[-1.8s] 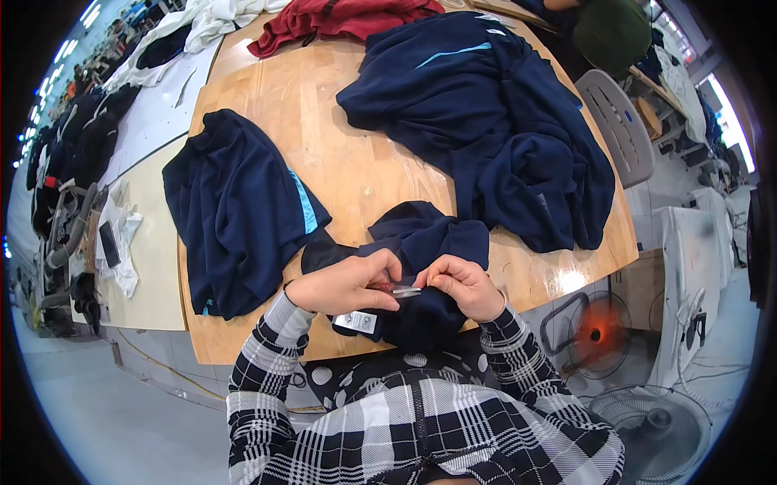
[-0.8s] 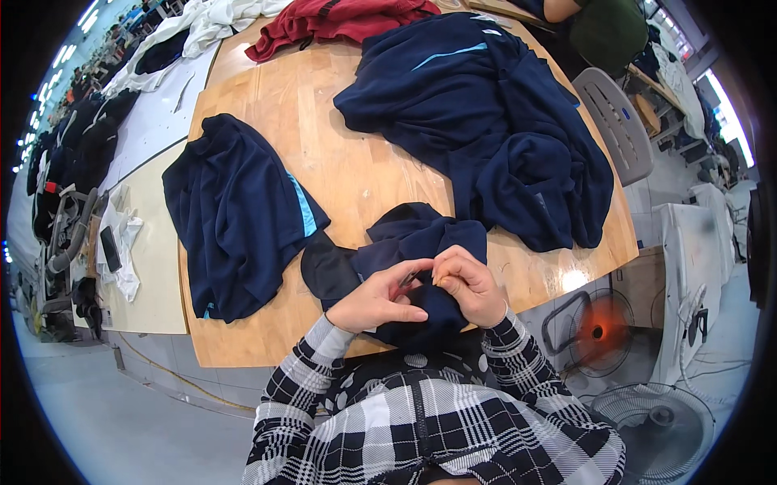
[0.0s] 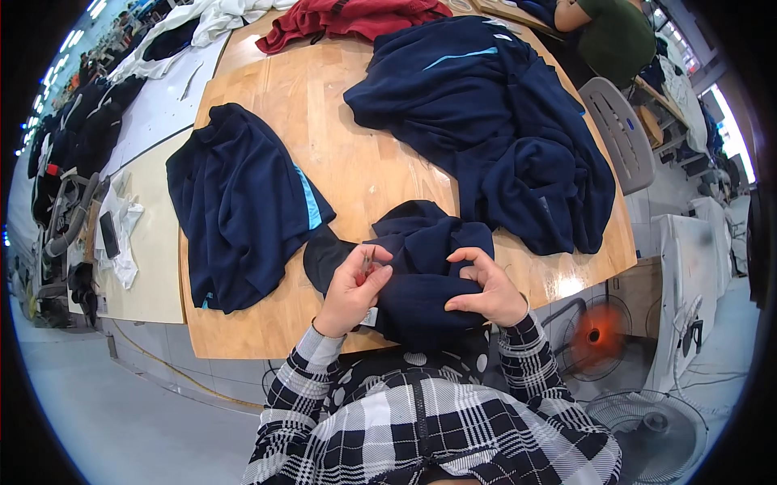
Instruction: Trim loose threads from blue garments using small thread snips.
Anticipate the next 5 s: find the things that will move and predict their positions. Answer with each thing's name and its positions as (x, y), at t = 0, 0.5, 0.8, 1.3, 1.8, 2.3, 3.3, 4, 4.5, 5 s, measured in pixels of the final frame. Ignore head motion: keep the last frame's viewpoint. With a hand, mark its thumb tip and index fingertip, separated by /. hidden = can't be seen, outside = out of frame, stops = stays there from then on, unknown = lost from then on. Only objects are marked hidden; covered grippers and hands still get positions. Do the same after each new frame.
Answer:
small metal thread snips: (367, 267) (373, 261) (372, 260) (416, 265) (424, 292) (401, 286) (329, 358) (311, 302) (283, 300) (325, 298)
navy shorts with light blue trim: (415, 274) (416, 274) (415, 275) (410, 260) (410, 259) (407, 262) (406, 291) (410, 284) (410, 282) (389, 280)
left hand: (392, 271)/(392, 259) (393, 267)/(391, 259) (395, 264)/(392, 257) (435, 270)/(431, 268) (432, 285)/(429, 278) (426, 299)/(423, 262) (346, 382)/(354, 375) (319, 301)/(317, 294) (301, 297)/(305, 300) (344, 303)/(343, 307)
right hand: (447, 308)/(448, 258) (488, 255)/(457, 260) (459, 281)/(445, 273) (442, 303)/(437, 286) (432, 297)/(437, 285) (436, 305)/(441, 292) (486, 308)/(476, 290) (480, 281)/(491, 252) (489, 278)/(495, 249) (359, 303)/(356, 291)

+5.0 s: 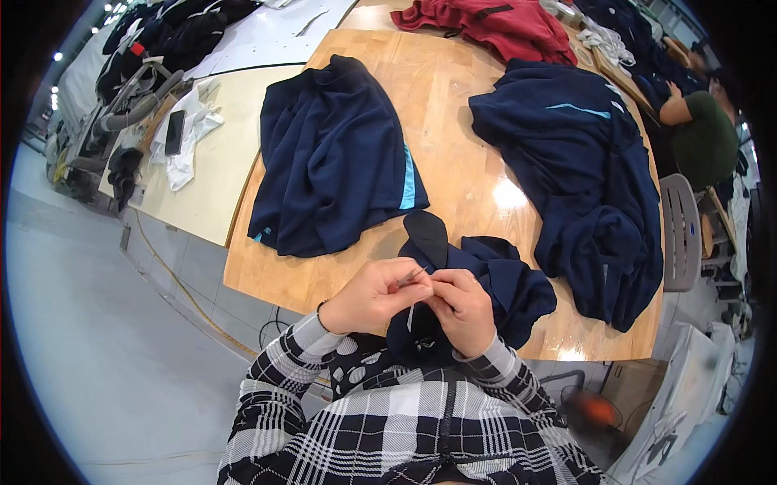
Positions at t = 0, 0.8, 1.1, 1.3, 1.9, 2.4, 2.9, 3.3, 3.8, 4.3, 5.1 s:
small metal thread snips: (407, 279) (430, 286) (389, 254) (352, 274) (356, 281) (398, 285) (401, 292) (356, 276) (421, 338) (422, 340) (368, 305)
left hand: (425, 291)/(420, 293) (428, 296)/(427, 275) (396, 272)/(389, 247) (367, 279)/(364, 269) (374, 288)/(374, 293) (400, 300)/(394, 280) (401, 308)/(394, 283) (374, 294)/(371, 274) (414, 332)/(419, 329) (419, 349)/(422, 346) (388, 301)/(385, 298)
right hand: (431, 295)/(434, 283) (457, 274)/(452, 277) (452, 299)/(447, 301) (410, 342)/(414, 336) (391, 295)/(390, 278) (430, 272)/(424, 276) (423, 279)/(419, 281) (489, 304)/(480, 306) (507, 359)/(507, 361) (489, 370)/(490, 367) (518, 347)/(513, 340)

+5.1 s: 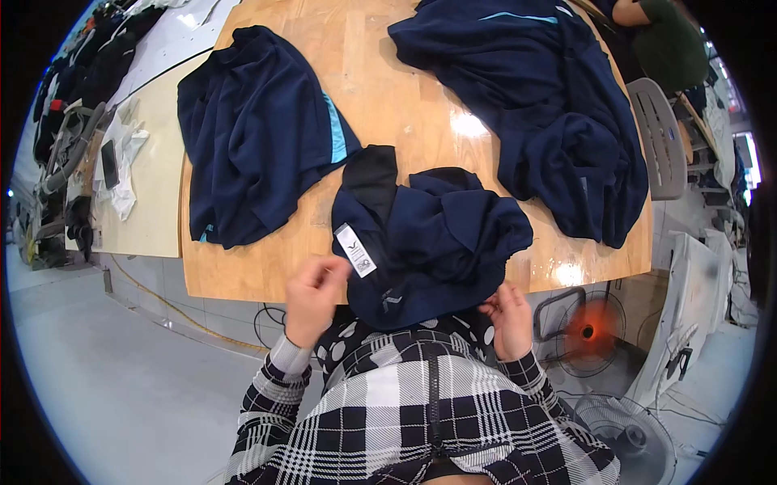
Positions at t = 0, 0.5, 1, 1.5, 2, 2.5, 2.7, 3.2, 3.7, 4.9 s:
small metal thread snips: (323, 276) (394, 297) (347, 264) (303, 232) (403, 228) (401, 234) (390, 231) (331, 197) (431, 309) (199, 171)
navy shorts with light blue trim: (427, 242) (427, 241) (422, 228) (429, 237) (437, 229) (435, 220) (435, 222) (432, 229) (450, 238) (367, 229)
left hand: (342, 266)/(340, 264) (395, 305)/(393, 301) (410, 286)/(408, 271) (322, 222)/(324, 220) (399, 227)/(405, 210) (399, 238)/(404, 218) (392, 232)/(398, 219) (356, 192)/(345, 180) (427, 306)/(426, 297) (244, 182)/(244, 169)
right hand: (503, 284)/(495, 277) (449, 303)/(432, 310) (456, 274)/(430, 263) (536, 253)/(515, 256) (472, 279)/(477, 273) (444, 257)/(448, 252) (495, 249)/(491, 252) (556, 292)/(557, 285) (488, 275)/(495, 250) (494, 274)/(484, 227)

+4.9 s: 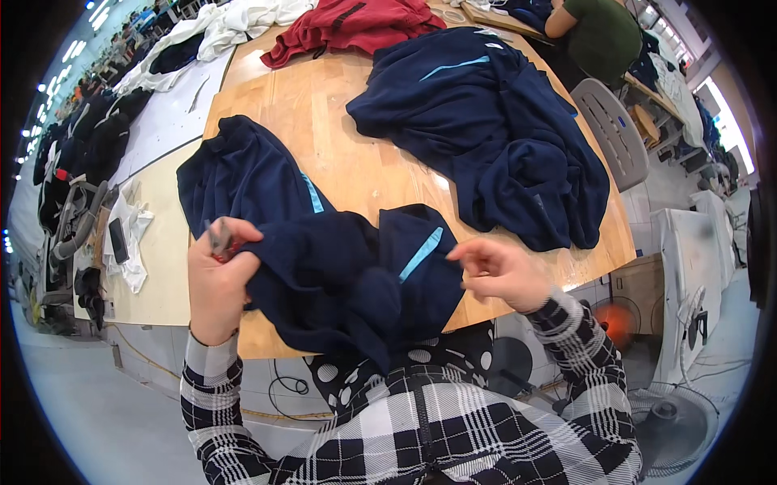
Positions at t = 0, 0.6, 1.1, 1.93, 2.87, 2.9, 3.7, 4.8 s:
small metal thread snips: (220, 241) (246, 236) (239, 219) (94, 55) (185, 92) (181, 119) (379, 302) (336, 301)
navy shorts with light blue trim: (352, 279) (345, 266) (341, 271) (395, 110) (398, 200) (385, 212) (363, 224) (362, 222)
left hand: (254, 249)/(254, 239) (287, 244)/(283, 229) (280, 224)/(274, 206) (129, 52)/(136, 36) (201, 67)/(204, 59) (204, 90)/(206, 81) (391, 304)/(378, 297) (329, 275)/(341, 273)
right hand: (462, 297)/(447, 262) (372, 298)/(350, 279) (353, 332)/(349, 311) (613, 93)/(596, 55) (465, 3)/outside (458, 25)/(462, 11) (479, 276)/(482, 261) (497, 243)/(492, 219)

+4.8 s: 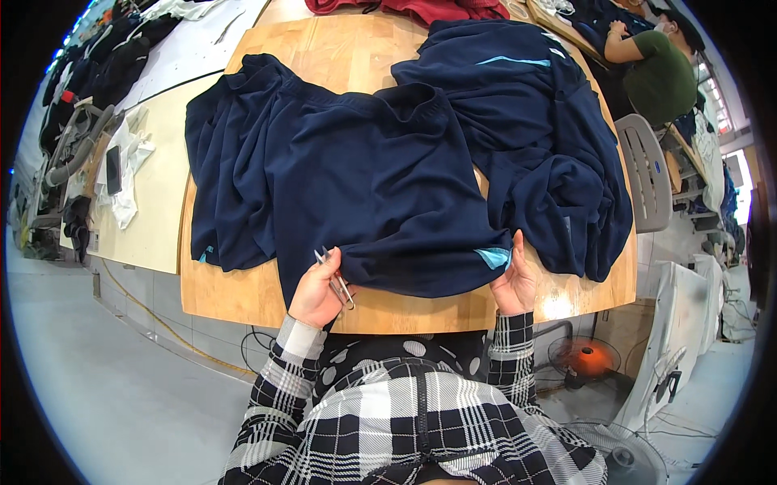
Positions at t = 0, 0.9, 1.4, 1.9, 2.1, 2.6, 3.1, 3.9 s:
small metal thread snips: (335, 278) (320, 276) (424, 275) (428, 273) (428, 273) (280, 311) (325, 305) (262, 230)
left hand: (333, 248)/(347, 249) (322, 249)/(335, 245) (425, 296)/(421, 263) (430, 289)/(425, 264) (429, 286)/(425, 265) (309, 309)/(293, 289) (347, 306)/(345, 294) (279, 234)/(276, 227)
right hand: (515, 253)/(516, 227) (487, 263)/(492, 230) (447, 271)/(448, 245) (447, 269)/(449, 243) (447, 270)/(449, 244) (530, 266)/(538, 250) (349, 327)/(355, 294) (458, 233)/(437, 227)

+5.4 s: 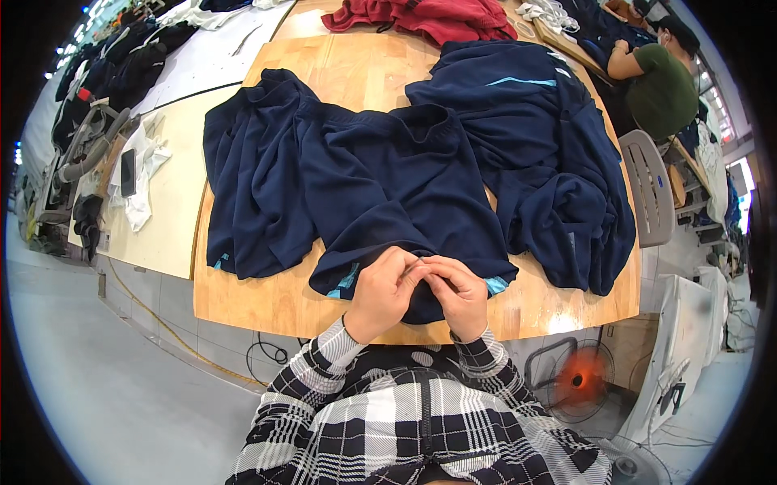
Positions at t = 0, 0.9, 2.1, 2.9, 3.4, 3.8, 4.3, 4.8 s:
small metal thread snips: (410, 268) (422, 281) (413, 266) (411, 282) (420, 280) (328, 250) (316, 276) (320, 287)
left hand: (425, 266)/(417, 265) (426, 296)/(415, 269) (422, 268)/(415, 266) (416, 295)/(405, 268) (421, 293)/(414, 269) (356, 264)/(335, 234) (323, 254)/(333, 260) (308, 258)/(318, 254)
right hand: (432, 275)/(428, 262) (447, 266)/(440, 265) (433, 281)/(437, 247) (439, 266)/(435, 265) (441, 268)/(435, 267) (461, 261)/(451, 254) (430, 291)/(428, 277) (431, 251)/(410, 244)

